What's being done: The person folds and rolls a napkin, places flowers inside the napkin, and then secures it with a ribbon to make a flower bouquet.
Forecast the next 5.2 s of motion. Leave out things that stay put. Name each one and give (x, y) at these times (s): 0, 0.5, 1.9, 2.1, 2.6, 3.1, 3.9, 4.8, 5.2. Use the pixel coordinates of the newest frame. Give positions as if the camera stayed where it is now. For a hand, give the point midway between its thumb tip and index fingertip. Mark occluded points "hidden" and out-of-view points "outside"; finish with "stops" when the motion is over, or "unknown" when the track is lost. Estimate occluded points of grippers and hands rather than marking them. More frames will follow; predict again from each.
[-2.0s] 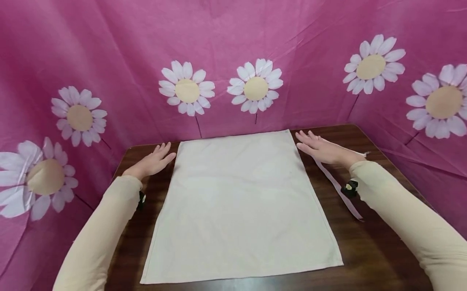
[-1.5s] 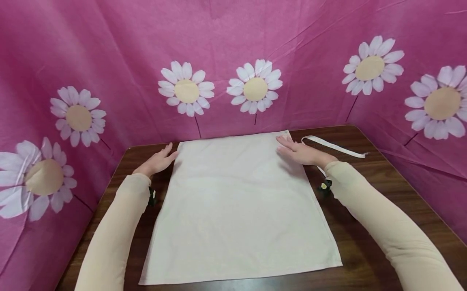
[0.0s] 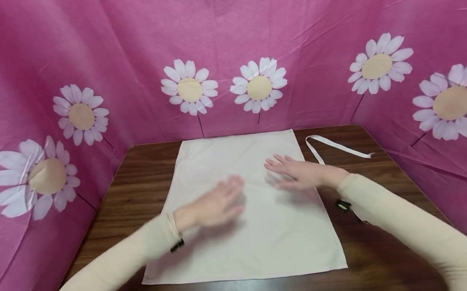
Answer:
cream cloth napkin: (241, 198) (241, 198) (238, 195) (238, 196) (234, 195) (227, 193) (237, 207) (225, 194) (218, 187)
left hand: (246, 193) (286, 264) (280, 271) (279, 263) (280, 230) (279, 194) (262, 181) (230, 152) (213, 146)
right hand: (277, 178) (322, 249) (323, 230) (322, 223) (305, 204) (284, 190) (276, 178) (274, 153) (276, 147)

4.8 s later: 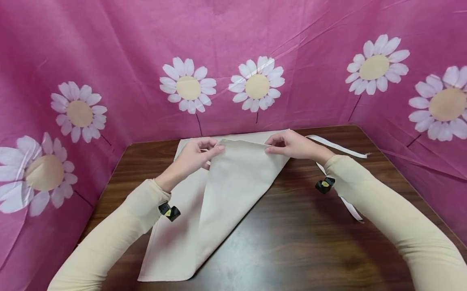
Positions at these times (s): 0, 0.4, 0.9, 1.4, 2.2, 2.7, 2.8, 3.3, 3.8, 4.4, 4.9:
cream cloth napkin: (223, 192) (216, 185) (212, 182) (208, 180) (207, 179) (206, 178) stops
left hand: (227, 150) (210, 144) (199, 139) (191, 142) (187, 146) (182, 151) (183, 151) (183, 142) stops
right hand: (271, 152) (273, 146) (274, 141) (277, 139) (278, 138) (278, 134) (278, 135) (280, 131) stops

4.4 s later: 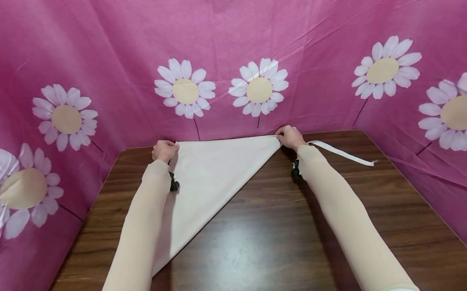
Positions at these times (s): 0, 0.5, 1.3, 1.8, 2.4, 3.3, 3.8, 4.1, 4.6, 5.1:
left hand: (179, 147) (179, 148) (179, 148) (179, 150) (179, 153) (175, 171) (175, 182) (177, 179) (194, 188) (204, 209)
right hand: (282, 135) (283, 135) (285, 135) (293, 133) (291, 137) (273, 152) (252, 192) (253, 191) (242, 187) (214, 198)

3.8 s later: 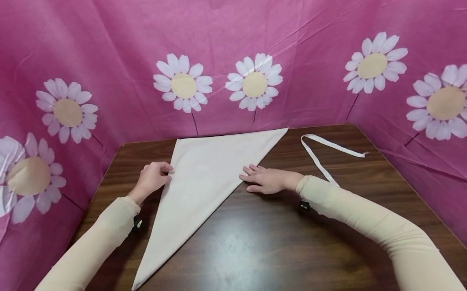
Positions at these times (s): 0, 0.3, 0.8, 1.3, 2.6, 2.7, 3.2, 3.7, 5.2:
left hand: (174, 174) (176, 172) (192, 179) (202, 199) (207, 203) stops
right hand: (248, 183) (250, 182) (238, 178) (211, 189) (212, 194) (212, 194) (216, 189) (228, 177) (259, 146)

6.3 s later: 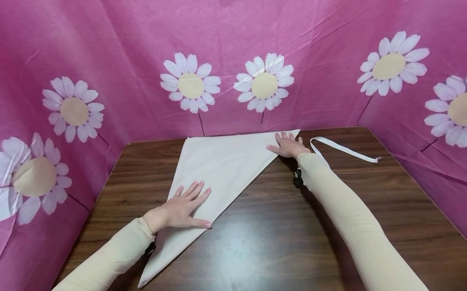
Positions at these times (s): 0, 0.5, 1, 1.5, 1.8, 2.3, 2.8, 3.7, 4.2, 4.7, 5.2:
right hand: (278, 139) (290, 137) (283, 144) (250, 171) (252, 168) unknown

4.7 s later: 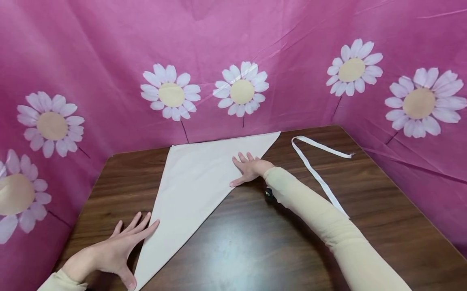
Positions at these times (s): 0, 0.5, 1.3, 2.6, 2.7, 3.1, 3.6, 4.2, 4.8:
left hand: (149, 256) (149, 259) (150, 250) (147, 245) (147, 245) (150, 244) (147, 267) (137, 285) (139, 274)

